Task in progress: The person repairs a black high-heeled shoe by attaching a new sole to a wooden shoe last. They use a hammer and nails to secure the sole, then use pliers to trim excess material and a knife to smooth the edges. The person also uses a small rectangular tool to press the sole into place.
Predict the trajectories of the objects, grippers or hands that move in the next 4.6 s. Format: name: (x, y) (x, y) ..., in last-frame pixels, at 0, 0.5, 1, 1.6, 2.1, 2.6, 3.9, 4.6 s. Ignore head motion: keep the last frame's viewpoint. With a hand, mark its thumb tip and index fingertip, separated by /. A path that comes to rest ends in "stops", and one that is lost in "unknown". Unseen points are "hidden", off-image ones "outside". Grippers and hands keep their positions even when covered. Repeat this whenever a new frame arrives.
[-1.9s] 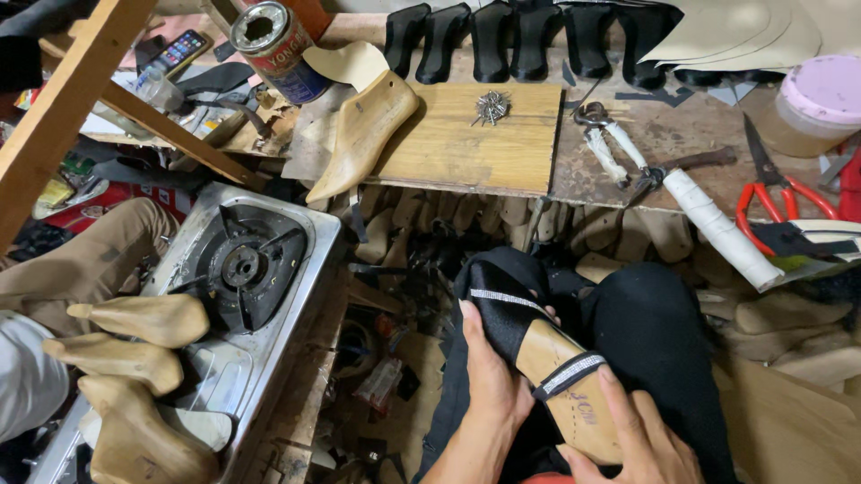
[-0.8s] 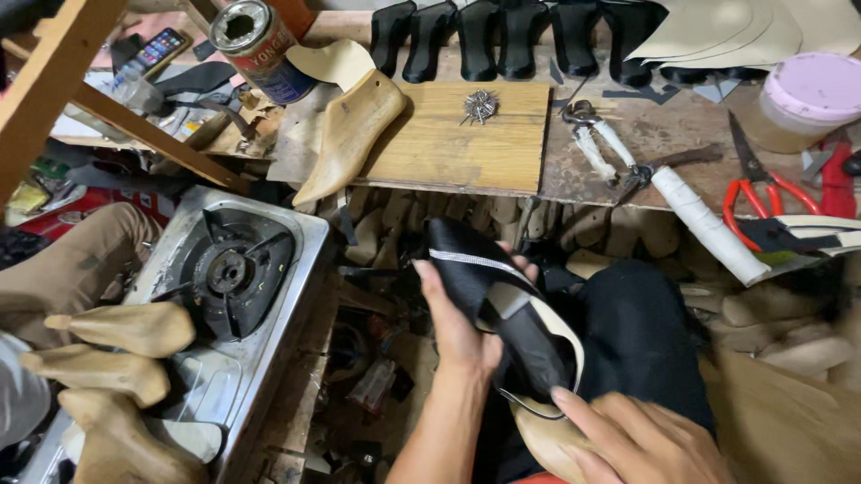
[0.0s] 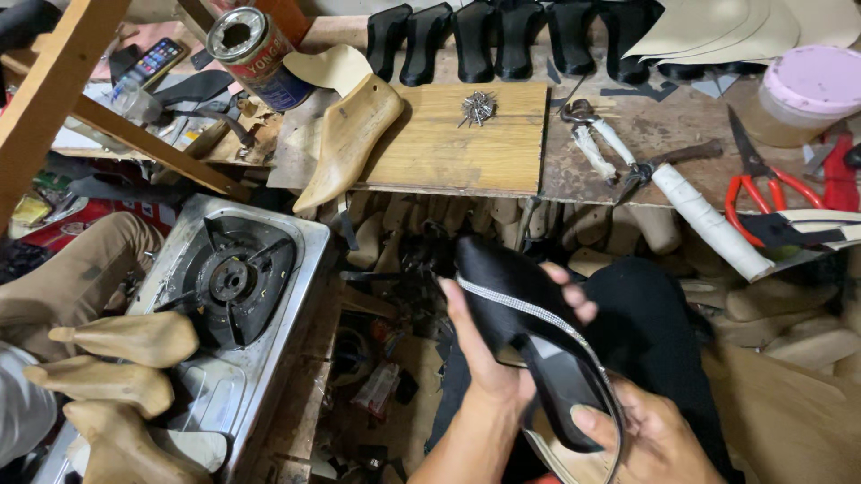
black slingback shoe with rhinestone strap: (535, 339) (527, 338) (545, 358) (476, 352) (502, 359) (553, 332) (475, 249) outside
small gray rectangular pad: (542, 346) (535, 332) (540, 274) (547, 197) (523, 154) stops
left hand: (432, 280)/(555, 272) (467, 302)/(552, 300) (502, 314)/(551, 311) (412, 306)/(490, 310) (449, 313)/(539, 334) (479, 398)/(526, 362) (462, 307)/(472, 295) outside
right hand: (587, 418)/(570, 383) (647, 371)/(644, 341) (573, 379)/(556, 346) (577, 206)/(571, 189) (504, 272)/(492, 245) (618, 248)/(604, 235) (604, 304)/(588, 293) (535, 343)/(535, 322)

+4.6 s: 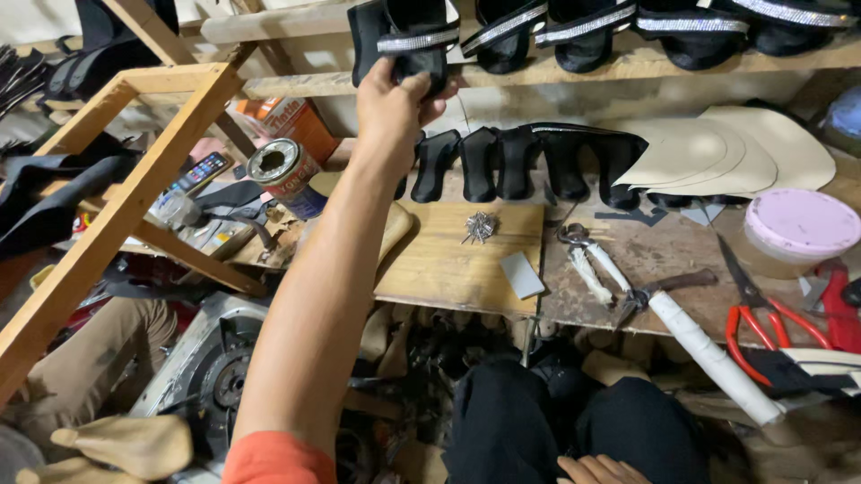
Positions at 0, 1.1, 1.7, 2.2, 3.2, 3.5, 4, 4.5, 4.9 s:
black slingback shoe with rhinestone strap: (420, 32) (440, 42) (440, 42) hidden hidden hidden hidden hidden hidden
black pointed shoe sole: (367, 35) (366, 31) (305, 122) (539, 480) outside outside outside (595, 448) (539, 464)
left hand: (431, 59)/(430, 35) (385, 47)/(363, 42) (247, 176)/(229, 153) (455, 461)/(452, 440) outside outside/(523, 432) outside/(514, 441) outside/(518, 462) outside/(511, 441)
right hand: (543, 469)/(543, 443) (540, 450)/(539, 429) outside/(557, 454) outside/(582, 478) outside/(852, 454) outside/(676, 475) outside outside/(608, 447) (545, 428)/(541, 403)

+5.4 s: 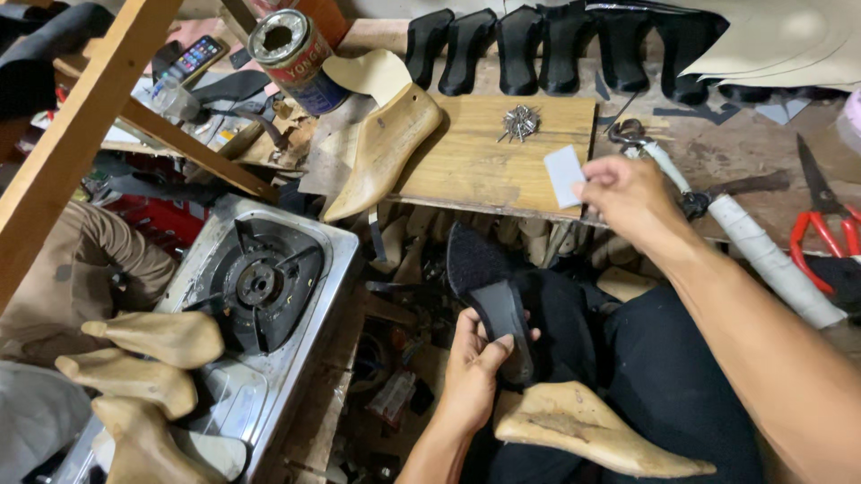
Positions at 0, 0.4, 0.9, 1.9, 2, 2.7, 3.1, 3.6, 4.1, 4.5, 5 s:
wooden shoe last: (589, 430) (589, 430) (589, 430) (589, 430) (589, 430) (589, 430) (589, 430) (616, 429) (617, 402) (606, 401) (607, 403)
small gray rectangular pad: (566, 176) (544, 293) (555, 302) (573, 324) (577, 325) (583, 363) hidden hidden hidden hidden hidden
black pointed shoe sole: (491, 298) (531, 310) (550, 332) (570, 345) (572, 345) (609, 358) (635, 414) (659, 378) (635, 381) (624, 383) (625, 386)
left hand: (507, 341)/(504, 309) (552, 344)/(546, 302) (563, 354)/(559, 317) (572, 343)/(579, 336) (574, 347)/(583, 340) (566, 376)/(549, 361) (579, 413)/(607, 384) (562, 415)/(590, 371) (557, 387)/(550, 313) (555, 386)/(548, 313) (558, 392)/(548, 314)
right hand: (575, 192)/(577, 175) (562, 309)/(565, 293) (575, 319)/(578, 305) (589, 333)/(603, 288) (591, 333)/(602, 294) (634, 376)/(609, 323) (643, 391)/(608, 352) (706, 383)/(686, 350) (680, 386)/(659, 355) (665, 389)/(650, 360) (667, 392)/(651, 363)

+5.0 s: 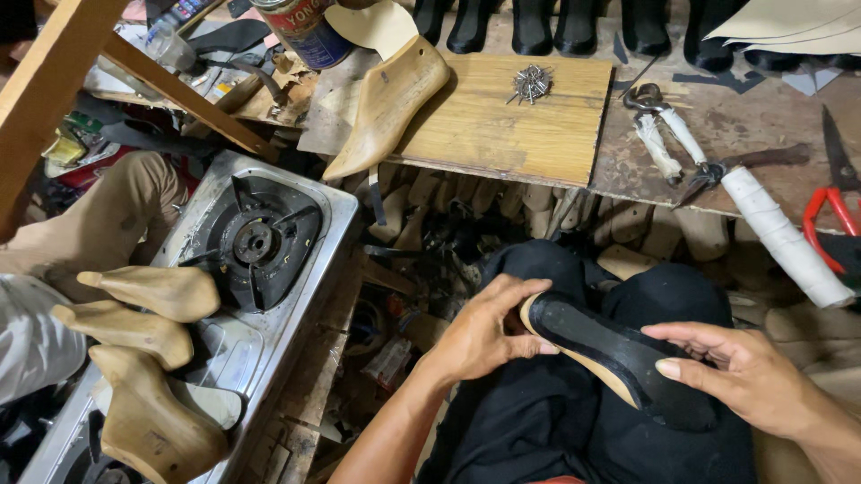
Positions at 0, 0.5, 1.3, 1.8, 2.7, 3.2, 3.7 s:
wooden shoe last: (600, 372) (604, 378) (609, 344) (618, 353) (606, 321) (597, 314) (604, 349)
black pointed shoe sole: (619, 358) (621, 362) (578, 378) (586, 386) (593, 340) (591, 336) (618, 342)
left hand: (552, 360)/(548, 283) (573, 319)/(551, 296) (490, 347)/(484, 316) (493, 353)/(487, 319) (562, 326)/(543, 304) (568, 336)/(538, 298) (571, 337)/(544, 297)
right hand: (661, 366)/(647, 338) (658, 367)/(644, 341) (664, 412)/(667, 366) (671, 413)/(672, 372) (592, 363)/(600, 329) (590, 358)/(601, 324) (548, 125)/(555, 116)

